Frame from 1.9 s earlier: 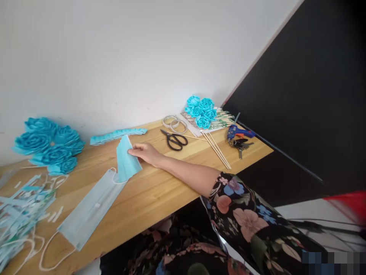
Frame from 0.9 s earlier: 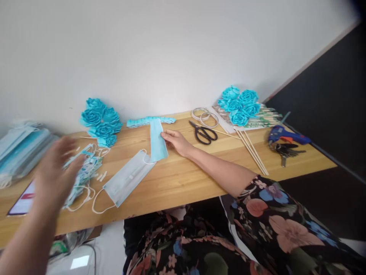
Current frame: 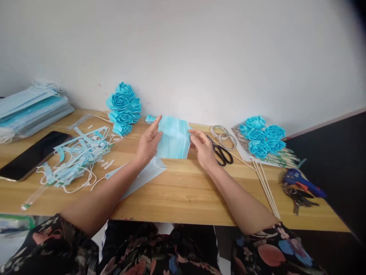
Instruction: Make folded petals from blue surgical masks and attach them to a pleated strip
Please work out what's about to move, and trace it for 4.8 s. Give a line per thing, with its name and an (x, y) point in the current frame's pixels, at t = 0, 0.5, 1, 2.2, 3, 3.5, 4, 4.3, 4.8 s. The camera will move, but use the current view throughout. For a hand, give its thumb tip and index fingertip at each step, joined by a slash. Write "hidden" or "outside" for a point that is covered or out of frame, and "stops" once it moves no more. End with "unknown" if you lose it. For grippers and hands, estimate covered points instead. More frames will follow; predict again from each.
light blue mask fabric piece: (173, 138) (173, 145) (174, 144) (177, 146) (176, 147) (176, 147) (178, 161) (182, 150) (174, 143)
left hand: (162, 133)/(162, 118) (162, 133)/(169, 131) (169, 140)/(170, 131) (165, 133)/(156, 144) (168, 132)/(156, 147) (170, 132)/(162, 145) (178, 143)/(173, 155) (168, 132)/(177, 144) (170, 136)/(169, 137)
right hand: (191, 136)/(189, 133) (189, 138)/(186, 136) (183, 144)/(183, 135) (192, 136)/(192, 142) (193, 136)/(198, 148) (193, 135)/(191, 144) (175, 154)/(173, 148) (183, 143)/(186, 145) (172, 156)/(175, 146)

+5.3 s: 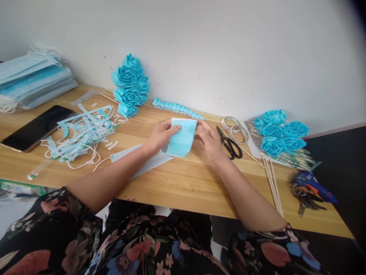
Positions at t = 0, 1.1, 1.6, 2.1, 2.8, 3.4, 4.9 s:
light blue mask fabric piece: (182, 137) (190, 128) (181, 133) (177, 127) (178, 132) (191, 128) (167, 122)
left hand: (183, 125)/(182, 126) (188, 136)/(176, 141) (182, 123)/(179, 126) (175, 115)/(173, 123) (179, 121)/(177, 126) (188, 140)/(175, 144) (163, 107)/(161, 120)
right hand: (196, 126)/(187, 123) (199, 110)/(195, 117) (186, 117)/(186, 124) (179, 122)/(188, 132) (185, 118)/(189, 129) (198, 111)/(195, 122) (163, 136)/(178, 141)

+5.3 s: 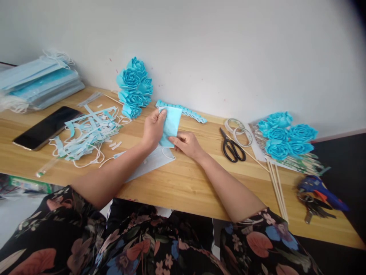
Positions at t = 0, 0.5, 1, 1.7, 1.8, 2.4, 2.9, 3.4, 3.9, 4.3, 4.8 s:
light blue mask fabric piece: (170, 126) (174, 132) (174, 131) (191, 122) (191, 122) (177, 132) (172, 127) (166, 125) (174, 135) (175, 138) (179, 132)
left hand: (167, 110)/(164, 120) (171, 115)/(172, 124) (173, 115)/(172, 124) (188, 136)/(180, 141) (189, 136)/(178, 142) (183, 124)/(182, 127) (173, 114)/(172, 122) (166, 110)/(164, 121) (180, 120)/(174, 129) (181, 125)/(174, 132) (183, 125)/(180, 131)
right hand: (169, 137)/(178, 146) (180, 123)/(184, 135) (177, 125)/(182, 136) (196, 115)/(197, 128) (196, 114)/(197, 127) (180, 122)/(188, 134) (173, 129)/(185, 137) (170, 134)/(184, 141) (176, 130)/(184, 141) (178, 127)/(188, 139) (183, 124)/(190, 136)

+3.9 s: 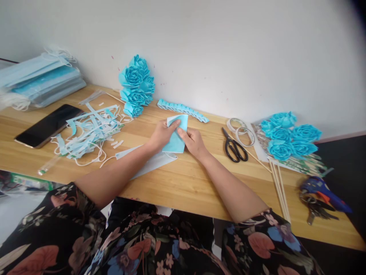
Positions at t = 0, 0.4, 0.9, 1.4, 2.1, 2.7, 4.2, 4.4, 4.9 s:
light blue mask fabric piece: (176, 134) (177, 137) (181, 132) (183, 136) (193, 127) (188, 132) (182, 136) (184, 134) (188, 131)
left hand: (183, 120)/(176, 128) (183, 124)/(176, 131) (185, 125)/(182, 130) (187, 130)/(179, 137) (188, 143)/(178, 145) (187, 123)/(178, 136) (181, 122)/(174, 127) (186, 124)/(181, 126) (188, 134)/(179, 138)
right hand: (178, 129)/(186, 140) (180, 127)/(190, 139) (185, 123)/(193, 136) (186, 123)/(191, 133) (195, 117)/(193, 124) (191, 119)/(189, 126) (176, 128)/(178, 126) (181, 124)/(184, 131) (189, 120)/(192, 131)

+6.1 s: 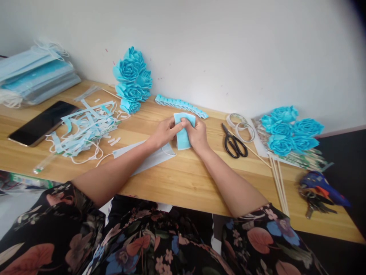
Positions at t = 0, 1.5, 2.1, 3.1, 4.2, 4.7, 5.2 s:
light blue mask fabric piece: (184, 131) (182, 131) (194, 122) (187, 124) (180, 127) (176, 114) (171, 106)
left hand: (187, 123)/(183, 128) (182, 118)/(180, 118) (187, 129)/(182, 133) (183, 119)/(182, 122) (180, 114)/(172, 127) (168, 102)/(169, 114) (162, 97)/(166, 106)
right hand: (183, 118)/(181, 118) (182, 118)/(185, 129) (200, 110)/(198, 123) (189, 116)/(191, 125) (176, 126)/(181, 132) (176, 124)/(181, 129) (184, 115)/(184, 121)

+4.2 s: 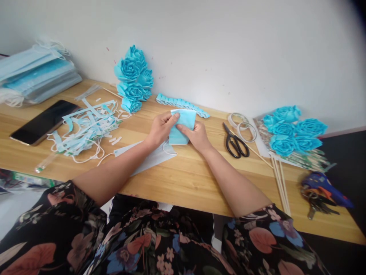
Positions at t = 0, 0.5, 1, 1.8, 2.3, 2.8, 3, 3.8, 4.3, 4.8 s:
light blue mask fabric piece: (181, 127) (177, 113) (172, 105) (185, 121) (189, 131) (199, 129) (198, 131) (199, 130) (199, 130) (195, 134)
left hand: (181, 113)/(173, 126) (169, 102)/(170, 114) (164, 96)/(167, 106) (184, 117)/(182, 114) (187, 125)/(182, 131) (188, 127)/(182, 131) (187, 129)/(180, 132) (187, 130)/(182, 132) (190, 131)/(187, 131) (190, 131)/(187, 135)
right hand: (178, 125)/(182, 131) (178, 124)/(182, 129) (186, 115)/(185, 121) (190, 112)/(190, 105) (195, 116)/(194, 120) (218, 116)/(214, 121) (217, 117)/(213, 121) (218, 117)/(213, 119) (214, 119)/(209, 121) (209, 122)/(205, 123)

